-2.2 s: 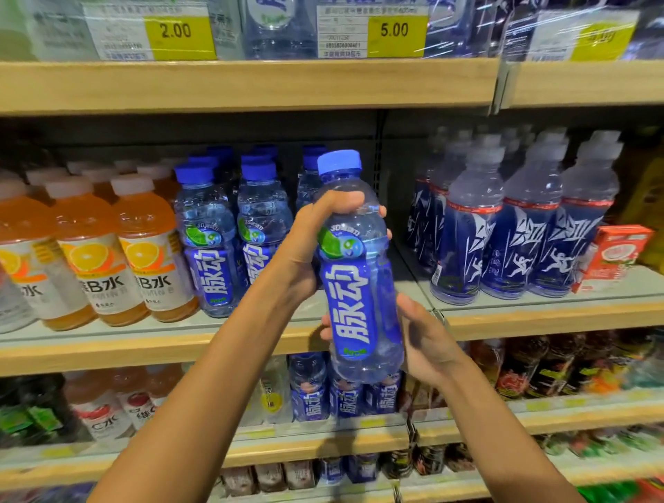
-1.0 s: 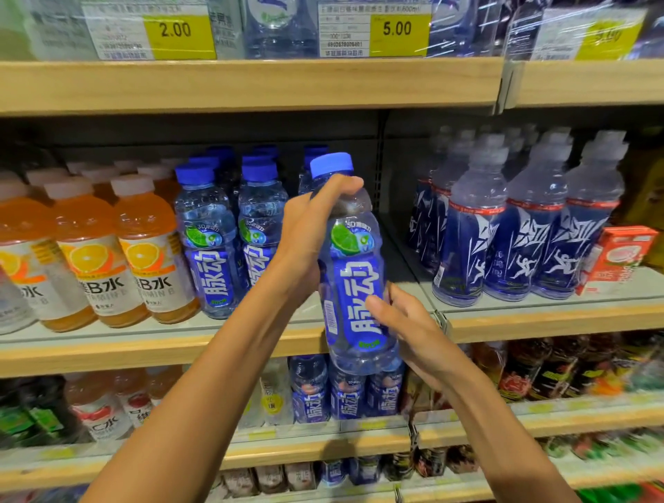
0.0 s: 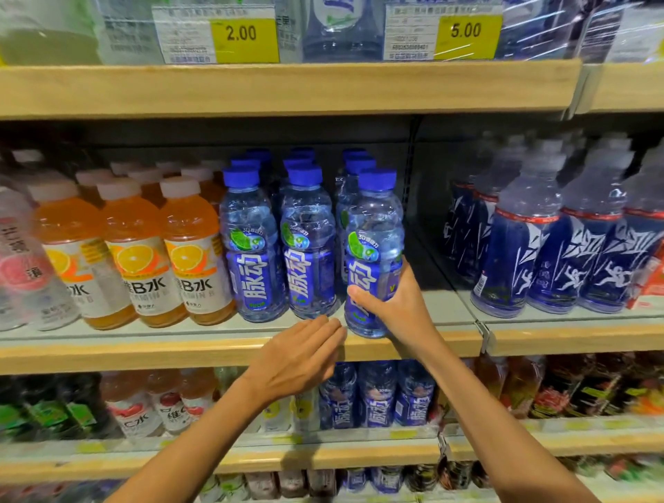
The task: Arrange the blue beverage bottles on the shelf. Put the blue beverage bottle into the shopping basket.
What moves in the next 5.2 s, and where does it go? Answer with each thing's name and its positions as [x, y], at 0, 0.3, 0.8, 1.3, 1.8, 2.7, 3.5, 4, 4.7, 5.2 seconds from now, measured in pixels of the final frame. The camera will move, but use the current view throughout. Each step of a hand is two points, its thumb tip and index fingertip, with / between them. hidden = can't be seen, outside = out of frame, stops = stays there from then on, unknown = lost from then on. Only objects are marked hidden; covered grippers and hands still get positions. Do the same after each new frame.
blue-capped Mizone drink bottle: [373, 255] [367, 248] [365, 241] stops
blue sports drink bottle with white cap: [520, 231] [520, 231] [520, 231] [520, 231] [510, 227] [525, 269] [534, 277] [647, 311] outside outside
left hand: [333, 345]/[341, 324] [335, 349]/[341, 329] [345, 341]/[348, 327] [479, 339]/[466, 327] [474, 335]/[454, 322] [534, 200]/[531, 203] [546, 216]/[519, 214] outside/[614, 252] outside outside
right hand: [347, 293]/[374, 257] [342, 285]/[374, 258] [362, 281]/[383, 255] [498, 280]/[540, 261] [476, 267]/[508, 260] [508, 313]/[502, 271] [496, 326]/[510, 300] [597, 359]/[598, 329] outside outside

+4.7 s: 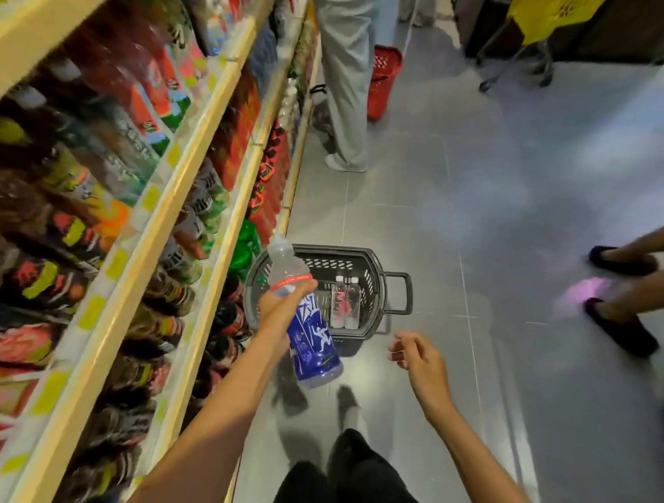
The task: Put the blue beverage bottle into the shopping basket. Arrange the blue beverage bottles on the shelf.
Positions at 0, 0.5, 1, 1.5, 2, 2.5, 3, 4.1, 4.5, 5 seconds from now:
blue sports drink bottle with white cap: [302, 314] [312, 281] [321, 299] [323, 297] [314, 298] [314, 298] hidden hidden hidden hidden
left hand: [317, 286]/[307, 287] [324, 272]/[308, 266] [331, 298]/[317, 289] [322, 288]/[319, 290] [262, 286]/[278, 295] [191, 384]/[212, 378] outside unknown
right hand: [403, 338]/[390, 341] [384, 284]/[385, 287] [374, 287]/[382, 287] [372, 287]/[385, 286] [359, 284]/[351, 297] [297, 319]/[291, 333] outside unknown

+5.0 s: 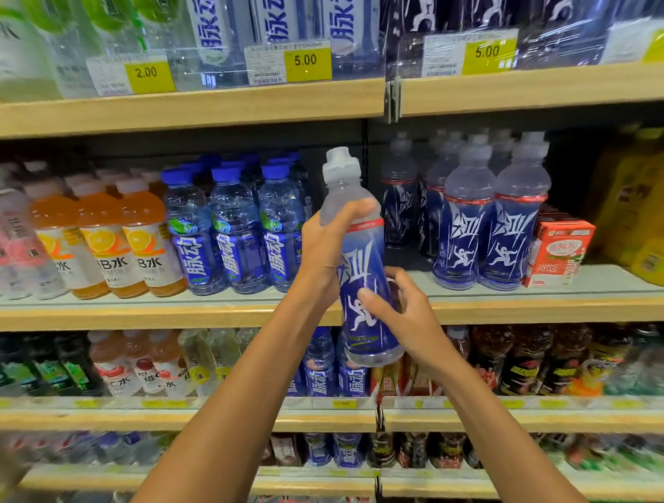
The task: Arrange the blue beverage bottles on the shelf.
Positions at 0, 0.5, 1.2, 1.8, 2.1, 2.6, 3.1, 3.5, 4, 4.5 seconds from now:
blue sports drink bottle with white cap: [358, 260] [389, 263] [385, 246] [387, 280] [333, 291] [332, 213] [315, 202] [310, 198] [331, 192] [331, 192]
left hand: [378, 209]/[367, 209] [365, 181]/[412, 190] [391, 186]/[370, 182] [366, 191]/[400, 192] [340, 200]/[386, 203] [326, 290]/[320, 287] [327, 312]/[325, 295] [328, 311]/[325, 297] [375, 309]/[362, 292] [374, 310]/[359, 295]
right hand: [355, 293]/[365, 273] [370, 324]/[337, 313] [347, 313]/[386, 281] [382, 334]/[345, 297] [338, 335]/[322, 320] [346, 262]/[357, 245] [322, 244]/[340, 238] [323, 246]/[336, 242] [376, 232]/[413, 219] [366, 233]/[406, 220]

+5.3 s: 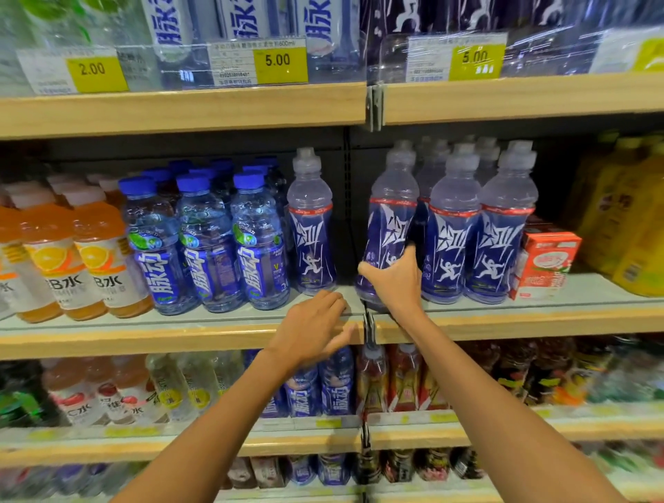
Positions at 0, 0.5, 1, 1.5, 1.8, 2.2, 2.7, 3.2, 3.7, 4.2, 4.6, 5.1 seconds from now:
blue sports drink bottle with white cap: [390, 227] [364, 271] [354, 264] [365, 269] [376, 257] [354, 263] [347, 269] [365, 266] [356, 267] [328, 278] [322, 273] [326, 246]
left hand: [357, 321]/[344, 311] [377, 215]/[363, 216] [345, 179]/[380, 203] [342, 184]/[388, 210] [344, 192]/[356, 216] [375, 201]/[343, 203] [339, 176]/[388, 188] [344, 193]/[357, 209] [377, 205]/[352, 201] [320, 200]/[364, 204] [300, 205]/[336, 225] [294, 325]/[296, 312]
right hand: [359, 265]/[389, 250] [339, 335]/[364, 300] [395, 304]/[323, 319] [355, 339]/[335, 318] [348, 314]/[362, 292] [329, 328]/[365, 301] [362, 333]/[322, 324] [337, 342]/[340, 309] [325, 330]/[361, 298] [330, 350]/[315, 315] [302, 328]/[313, 300] [303, 283]/[330, 269]

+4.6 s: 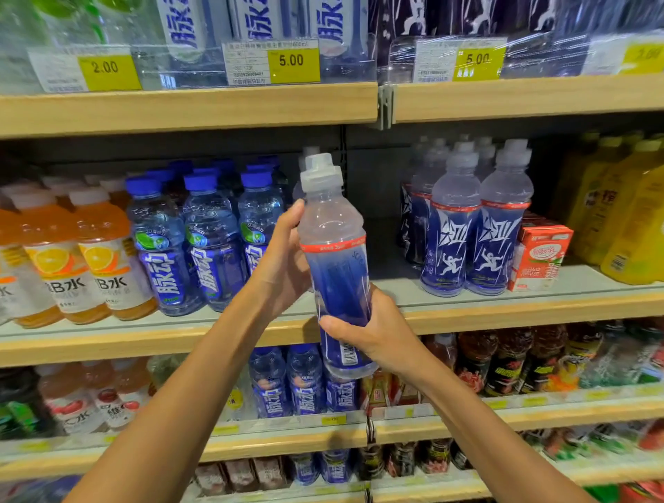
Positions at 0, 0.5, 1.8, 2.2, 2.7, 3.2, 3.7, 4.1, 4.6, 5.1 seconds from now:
blue sports drink bottle with white cap: [337, 268] [307, 234] [299, 217] [323, 211] stops
blue sports drink bottle with white cap: [452, 221] [452, 221] [452, 221] [452, 221] [452, 221] [444, 220] [442, 223] [397, 249] [375, 264] [390, 291]
left hand: [314, 202]/[348, 221] [303, 321]/[304, 309] [303, 331]/[301, 312] [306, 326]/[301, 311] [382, 320]/[369, 308] [380, 321]/[367, 308] [378, 300]/[369, 299] [407, 189]/[389, 192] [394, 209]/[378, 203] [386, 202]/[419, 208]
right hand: [318, 322]/[325, 295] [313, 279]/[338, 266] [299, 270]/[336, 249] [314, 265]/[341, 251] [435, 264]/[471, 246] [419, 259]/[458, 251] [413, 260]/[445, 246] [368, 302]/[399, 274] [395, 306]/[362, 296] [386, 355]/[342, 337]

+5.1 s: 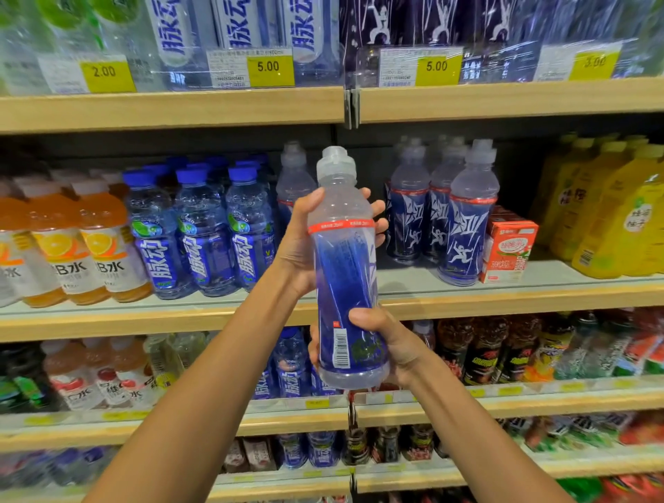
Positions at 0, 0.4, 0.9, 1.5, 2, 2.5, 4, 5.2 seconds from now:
blue sports drink bottle with white cap: [345, 270] [361, 252] [339, 257] [339, 254] [340, 247] [314, 261] [299, 221] [293, 224]
left hand: [339, 190]/[377, 198] [348, 193]/[349, 205] [340, 189]/[356, 200] [323, 168]/[359, 188] [359, 185]/[337, 184] [311, 197]/[337, 191] [277, 310]/[278, 293] [373, 308]/[367, 294]
right hand: [339, 324]/[312, 315] [332, 293]/[353, 280] [354, 288]/[333, 286] [334, 318]/[323, 300] [314, 303]/[346, 278] [321, 309]/[310, 297] [278, 257]/[309, 238] [377, 240]/[416, 224]

